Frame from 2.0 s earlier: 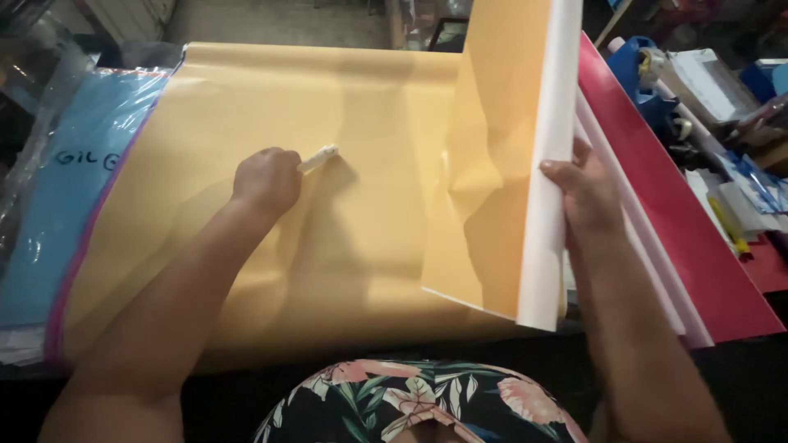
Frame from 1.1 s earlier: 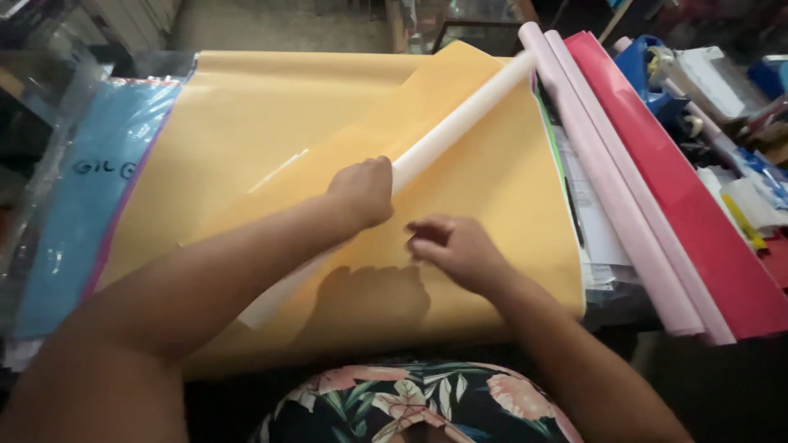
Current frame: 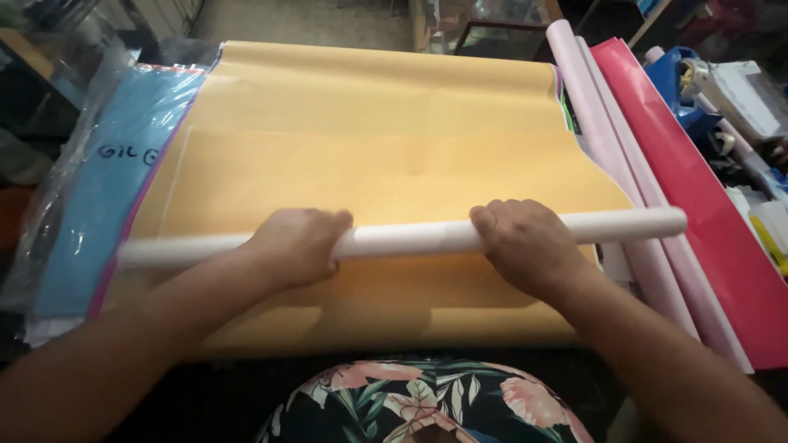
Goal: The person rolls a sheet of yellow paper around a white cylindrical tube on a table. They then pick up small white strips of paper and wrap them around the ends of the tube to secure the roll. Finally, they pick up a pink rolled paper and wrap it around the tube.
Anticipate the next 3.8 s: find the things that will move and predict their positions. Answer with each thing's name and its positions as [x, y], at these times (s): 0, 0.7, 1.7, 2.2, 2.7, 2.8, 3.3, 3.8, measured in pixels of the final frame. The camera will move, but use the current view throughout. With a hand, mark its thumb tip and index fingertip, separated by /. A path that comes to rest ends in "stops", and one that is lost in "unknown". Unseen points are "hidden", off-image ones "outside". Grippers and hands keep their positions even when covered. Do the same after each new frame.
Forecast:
yellow paper roll with white backing: [406, 239] [369, 215] [291, 194] [294, 204] [339, 199] [334, 205] [387, 203] [332, 193]
left hand: [331, 263]/[338, 233] [335, 234]/[342, 208] [307, 217]/[311, 188] [332, 213]/[331, 199] [304, 207]/[311, 178] [296, 224]/[305, 189] [329, 221]/[326, 198] [331, 216]/[340, 183]
right hand: [491, 235]/[487, 226] [466, 234]/[457, 203] [502, 221]/[499, 191] [517, 233]/[518, 209] [557, 254]/[538, 232] [546, 243]/[546, 216] [530, 225]/[534, 198] [531, 255]/[529, 220]

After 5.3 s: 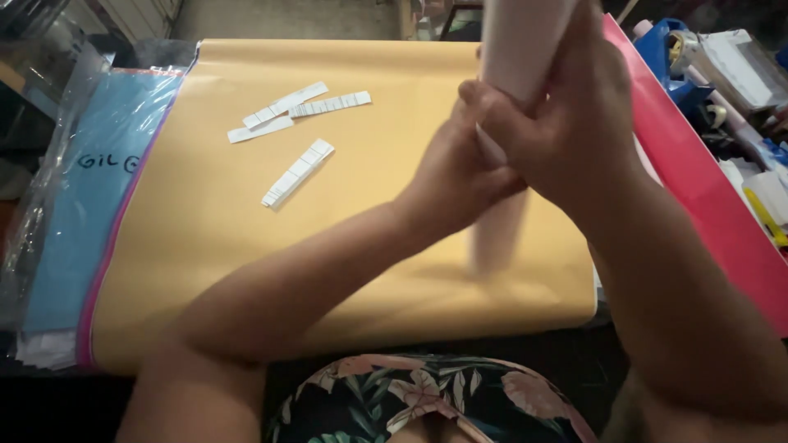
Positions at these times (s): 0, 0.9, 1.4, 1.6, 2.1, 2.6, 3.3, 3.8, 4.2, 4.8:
yellow paper roll with white backing: [517, 86] [435, 127] [453, 140] [457, 140] [474, 127] [585, 109] [725, 131] [668, 134] [441, 177] [353, 187]
bunch of white paper strips: [297, 128] [305, 112] [304, 109] [287, 111] [308, 155] [310, 139] [542, 155] [576, 159] stops
left hand: [535, 164]/[521, 118] [301, 134]/[288, 113] [299, 105]/[305, 105] [274, 110]/[269, 111] [319, 192]/[285, 160] [299, 161]/[282, 154] [534, 170]/[540, 171] [527, 174]/[532, 181] [398, 203]/[407, 158] [341, 207]/[334, 191]
right hand: [477, 90]/[534, 18] [465, 171]/[465, 120] [479, 185]/[482, 132] [482, 189]/[486, 132] [498, 184]/[507, 126] [585, 162]/[614, 84] [704, 176]/[758, 108] [662, 169]/[683, 114] [468, 202]/[458, 169] [407, 209]/[419, 198]

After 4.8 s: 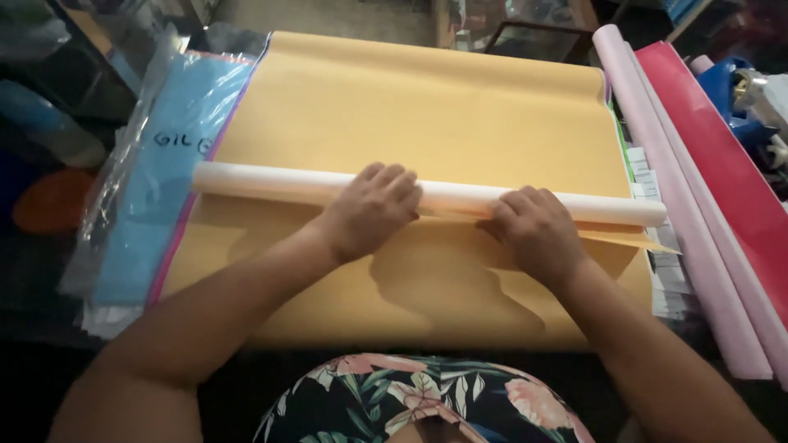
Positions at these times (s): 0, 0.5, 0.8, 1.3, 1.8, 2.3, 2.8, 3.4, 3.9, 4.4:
yellow paper roll with white backing: [431, 197] [426, 165] [424, 152] [406, 158] [419, 141] [414, 164] [412, 177] [409, 212] [414, 209] [413, 216]
left hand: [419, 216]/[414, 200] [323, 224]/[317, 228] [251, 226]/[241, 226] [185, 209]/[182, 214] [253, 177]/[235, 155] [376, 235]/[369, 220] [352, 226]/[357, 217] [342, 252]/[354, 237] [348, 247]/[367, 229] [344, 239]/[351, 227]
right hand: [480, 222]/[495, 213] [557, 248]/[554, 249] [602, 243]/[598, 246] [623, 226]/[623, 234] [620, 218]/[615, 210] [521, 241]/[531, 193] [497, 254]/[499, 241] [515, 268]/[501, 228] [520, 258]/[505, 223] [520, 250]/[516, 222]

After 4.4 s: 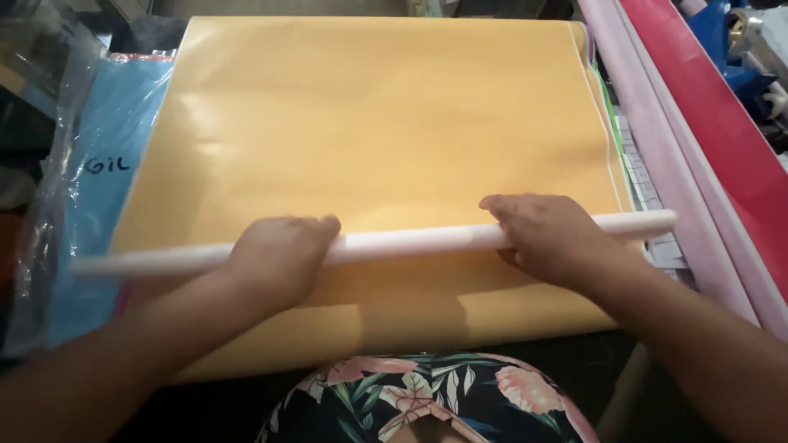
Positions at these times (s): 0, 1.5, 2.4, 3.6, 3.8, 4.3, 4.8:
yellow paper roll with white backing: [384, 221] [372, 211] [377, 217] [363, 212] [377, 216] [376, 210] [379, 205]
left hand: [311, 257]/[318, 241] [274, 240]/[277, 227] [272, 256]/[268, 241] [246, 236]/[245, 231] [260, 259]/[263, 245] [265, 243]/[261, 230] [262, 236]/[258, 221]
right hand: [503, 247]/[497, 217] [500, 236]/[505, 208] [503, 239]/[512, 217] [497, 242]/[507, 221] [504, 212]/[515, 197] [499, 216]/[521, 200] [504, 203]/[528, 190]

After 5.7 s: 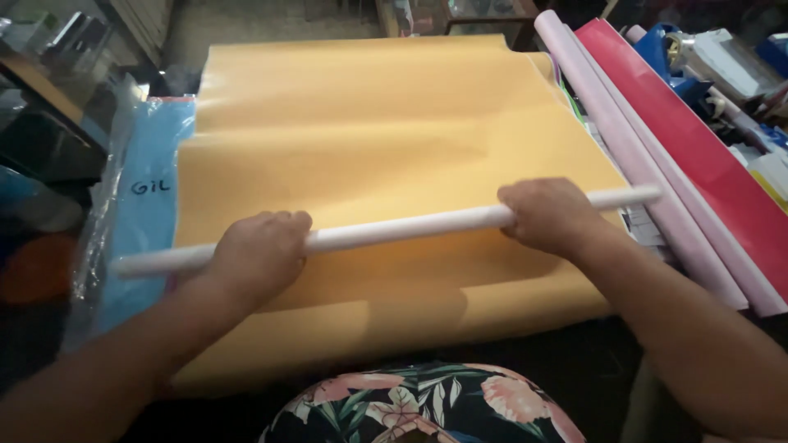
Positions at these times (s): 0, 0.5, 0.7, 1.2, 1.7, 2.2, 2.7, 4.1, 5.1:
yellow paper roll with white backing: [392, 221] [400, 211] [420, 211] [421, 218] [421, 213] [412, 217] [412, 210] [421, 235] [417, 210]
left hand: [297, 246]/[292, 240] [309, 229]/[306, 215] [319, 252]/[318, 241] [340, 243]/[330, 233] [337, 245]/[328, 244] [340, 236]/[336, 233] [346, 247]/[338, 227] [356, 268]/[340, 250] [365, 241]/[343, 222]
right hand: [500, 219]/[514, 209] [504, 226]/[520, 214] [515, 211]/[531, 200] [511, 215]/[526, 198] [518, 203]/[528, 193] [518, 218]/[525, 206] [516, 204]/[525, 188] [516, 224]/[526, 200] [508, 202]/[521, 183]

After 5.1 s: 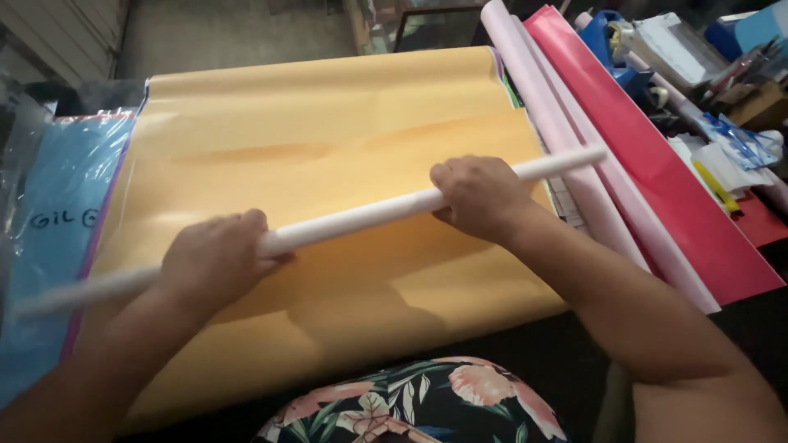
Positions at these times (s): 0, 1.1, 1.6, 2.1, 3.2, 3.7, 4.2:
yellow paper roll with white backing: [335, 223] [318, 209] [344, 200] [375, 175] [386, 174] [401, 154] [427, 156]
left hand: [279, 259]/[254, 241] [281, 241]/[261, 216] [283, 237]/[267, 211] [307, 209]/[275, 191] [294, 223]/[280, 217] [48, 148]/[149, 149] [152, 151]/[189, 178]
right hand: [435, 208]/[446, 187] [418, 206]/[435, 178] [418, 185]/[438, 170] [423, 176]/[447, 153] [432, 160]/[452, 152] [477, 141]/[487, 138] [433, 154]/[441, 149]

